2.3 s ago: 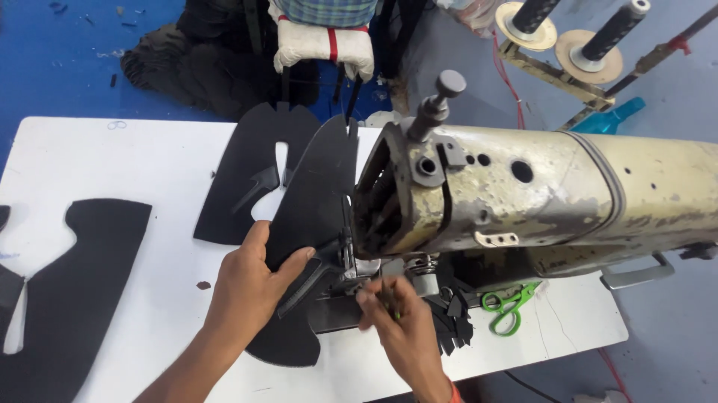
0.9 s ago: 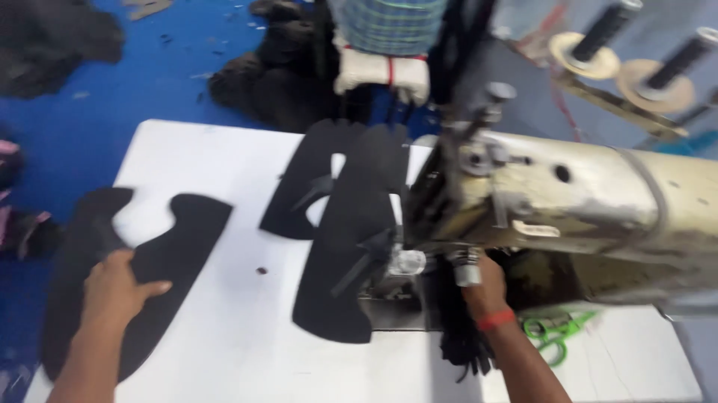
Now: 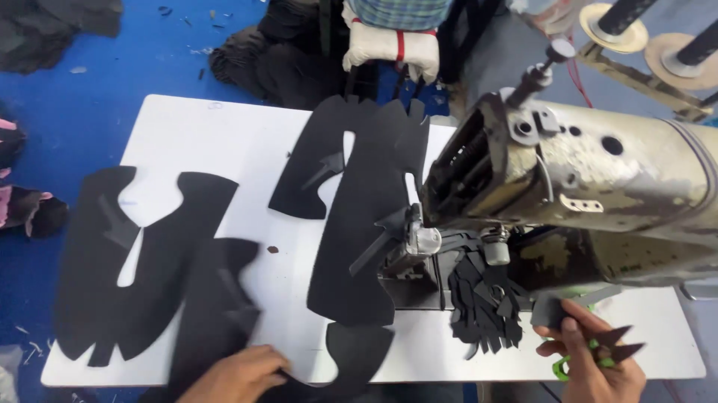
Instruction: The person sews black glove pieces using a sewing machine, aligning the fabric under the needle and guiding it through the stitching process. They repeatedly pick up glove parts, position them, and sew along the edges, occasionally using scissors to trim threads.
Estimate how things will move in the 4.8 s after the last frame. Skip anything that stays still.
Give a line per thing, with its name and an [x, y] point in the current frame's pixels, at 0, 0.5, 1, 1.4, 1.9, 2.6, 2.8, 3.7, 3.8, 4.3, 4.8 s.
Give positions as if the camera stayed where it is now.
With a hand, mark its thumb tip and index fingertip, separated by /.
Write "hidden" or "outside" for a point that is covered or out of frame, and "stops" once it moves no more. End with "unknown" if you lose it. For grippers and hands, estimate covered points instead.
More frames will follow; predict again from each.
black fabric panel with slit: [241, 341] [431, 363] [429, 364] [436, 365] [435, 362] [430, 359] [411, 326] [348, 247] [349, 254] [349, 248] [359, 201]
grey arrow-shaped trim piece: [547, 312] [521, 360] [444, 331] [446, 326] [446, 326] [434, 333] [422, 307] [392, 250] [392, 253] [392, 248] [402, 251]
green-handled thread snips: [606, 348] outside [487, 373] [485, 370] [486, 371] [473, 313] [466, 292] hidden hidden hidden [433, 265]
left hand: [277, 381]/[284, 362] [430, 348]/[439, 311] [419, 343]/[429, 309] [428, 343]/[433, 309] [425, 339]/[427, 309] [407, 329]/[427, 304] [404, 303]/[422, 281] [387, 231]/[387, 228] [387, 233]/[387, 230] [381, 235]/[381, 211] [390, 197]/[397, 177]
right hand: [572, 323]/[570, 308] [541, 385]/[536, 366] [448, 356]/[455, 344] [445, 352]/[451, 341] [451, 354]/[455, 343] [459, 318]/[450, 299] [443, 307]/[445, 293] [440, 256]/[431, 248] [444, 259]/[436, 256] [427, 256]/[418, 240] [403, 261]/[418, 260]

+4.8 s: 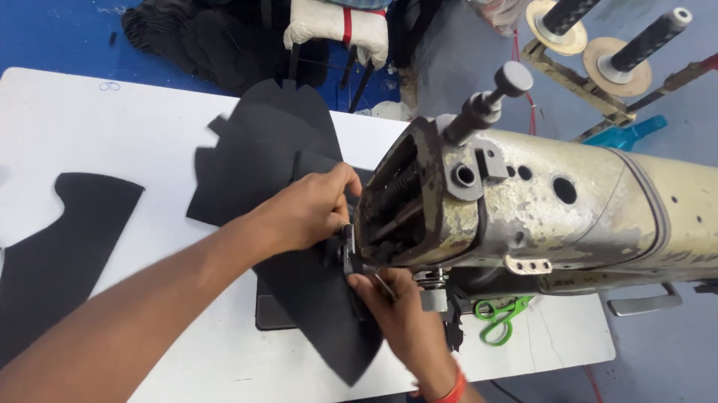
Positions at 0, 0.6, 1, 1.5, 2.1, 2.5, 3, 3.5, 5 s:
black fabric panel with slit: [294, 241] [309, 211] [306, 215] [307, 213] [302, 205] [306, 214] [305, 212] [309, 194] [315, 193]
grey arrow-shaped trim piece: [353, 274] [349, 257] [353, 266] [352, 252] [352, 247] [356, 259] [354, 247] [350, 217] hidden
green-handled thread snips: [387, 289] [387, 290] [395, 300] [384, 304] [370, 310] [405, 321] [401, 320] [398, 296] hidden
left hand: [341, 214]/[349, 190] [303, 251]/[295, 211] [351, 297]/[338, 265] [351, 297]/[340, 262] [348, 297]/[340, 261] [353, 299]/[342, 264] [351, 295]/[339, 257] [350, 273]/[337, 234] [368, 193]/[362, 186]
right hand: [355, 286]/[371, 282] [358, 275]/[377, 295] [366, 287]/[378, 288] [369, 299]/[363, 272] [365, 304]/[361, 264] [374, 312]/[383, 289] [372, 309]/[377, 286] [375, 287]/[375, 264] [385, 275]/[386, 269]

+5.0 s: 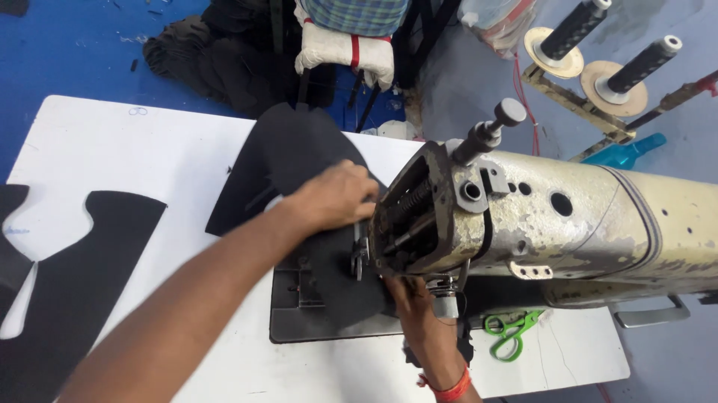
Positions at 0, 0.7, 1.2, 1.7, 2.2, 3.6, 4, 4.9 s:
black fabric panel with slit: hidden hidden [274, 236] [222, 242] [241, 217] [271, 223] stops
black fabric panel with slit: [325, 207] [343, 323] [348, 346] [327, 372] [317, 372] [379, 339] [381, 336] [372, 342]
grey arrow-shaped trim piece: hidden [332, 313] [336, 319] [332, 319] [329, 321] [367, 331] [368, 329] [365, 323]
green-handled thread snips: hidden hidden [404, 356] [354, 343] [355, 335] [428, 311] [428, 308] [417, 309]
left hand: [376, 206]/[370, 200] [321, 322]/[312, 313] [316, 313]/[327, 283] [301, 324]/[305, 293] [281, 319]/[304, 274] [370, 302]/[357, 312] [371, 298]/[356, 314] [363, 341]/[354, 304]
right hand: [394, 287]/[395, 281] [407, 286]/[412, 277] [388, 352]/[395, 319] [333, 342]/[360, 318] [330, 330]/[359, 323] [405, 312]/[406, 276] [404, 309]/[405, 272] [385, 316]/[412, 270]

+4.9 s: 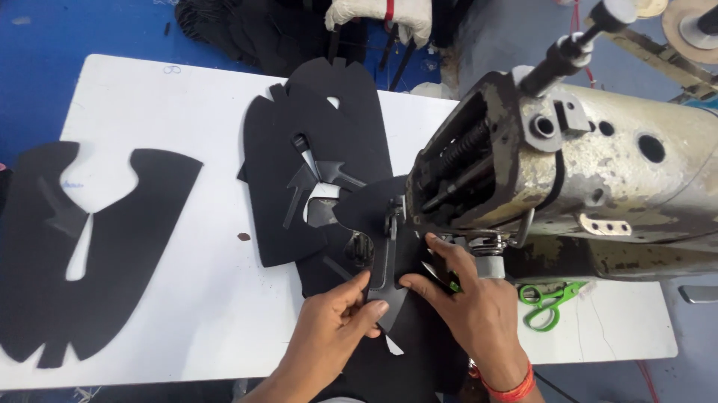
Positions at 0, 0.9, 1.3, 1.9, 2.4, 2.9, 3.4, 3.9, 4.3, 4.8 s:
black fabric panel with slit: [393, 308] [392, 294] [388, 284] [329, 310] [338, 252] [344, 243] [330, 289] [403, 264] [402, 259] [397, 239]
grey arrow-shaped trim piece: [386, 289] [381, 272] [379, 253] [369, 238] [400, 239] [405, 239] [370, 222] [373, 238] [371, 230] [371, 202]
green-handled thread snips: [442, 276] [453, 256] [448, 270] [443, 289] [392, 310] [395, 303] [446, 297] hidden hidden hidden
left hand: [384, 306]/[375, 269] [373, 289]/[365, 251] [371, 264]/[365, 225] [368, 219]/[380, 196] [385, 198]/[392, 169] [393, 197]/[398, 168] [379, 210]/[379, 199] [372, 260]/[378, 250] [375, 251]/[373, 252] [373, 227]/[367, 236]
right hand: [408, 283]/[438, 237] [432, 255]/[443, 253] [440, 244]/[440, 240] [417, 279]/[424, 274] [369, 296]/[367, 287] [370, 287]/[368, 273] [421, 289]/[419, 268] [456, 287]/[457, 252] [475, 262]/[472, 248] [508, 239]/[497, 228]

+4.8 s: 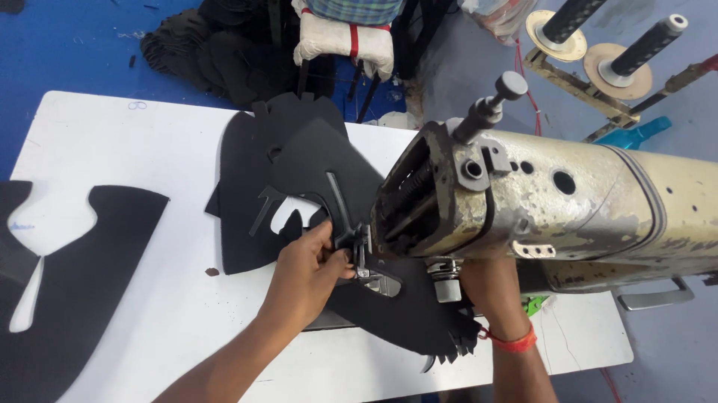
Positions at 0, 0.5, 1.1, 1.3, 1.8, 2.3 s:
black fabric panel with slit: [370, 263] [371, 264] [360, 253] [328, 240] [319, 249] [323, 231]
grey arrow-shaped trim piece: [344, 229] [344, 229] [338, 254] [336, 263] [330, 288] [330, 275]
left hand: [346, 254]/[340, 263] [345, 249]/[338, 258] [369, 198]/[360, 148] [346, 235]/[320, 207] [326, 261]/[293, 245] [331, 248]/[296, 248]
right hand: [474, 257]/[463, 248] [470, 258]/[460, 253] [452, 232]/[449, 223] [454, 266]/[446, 256] [364, 281]/[373, 278] [374, 289]/[381, 290]

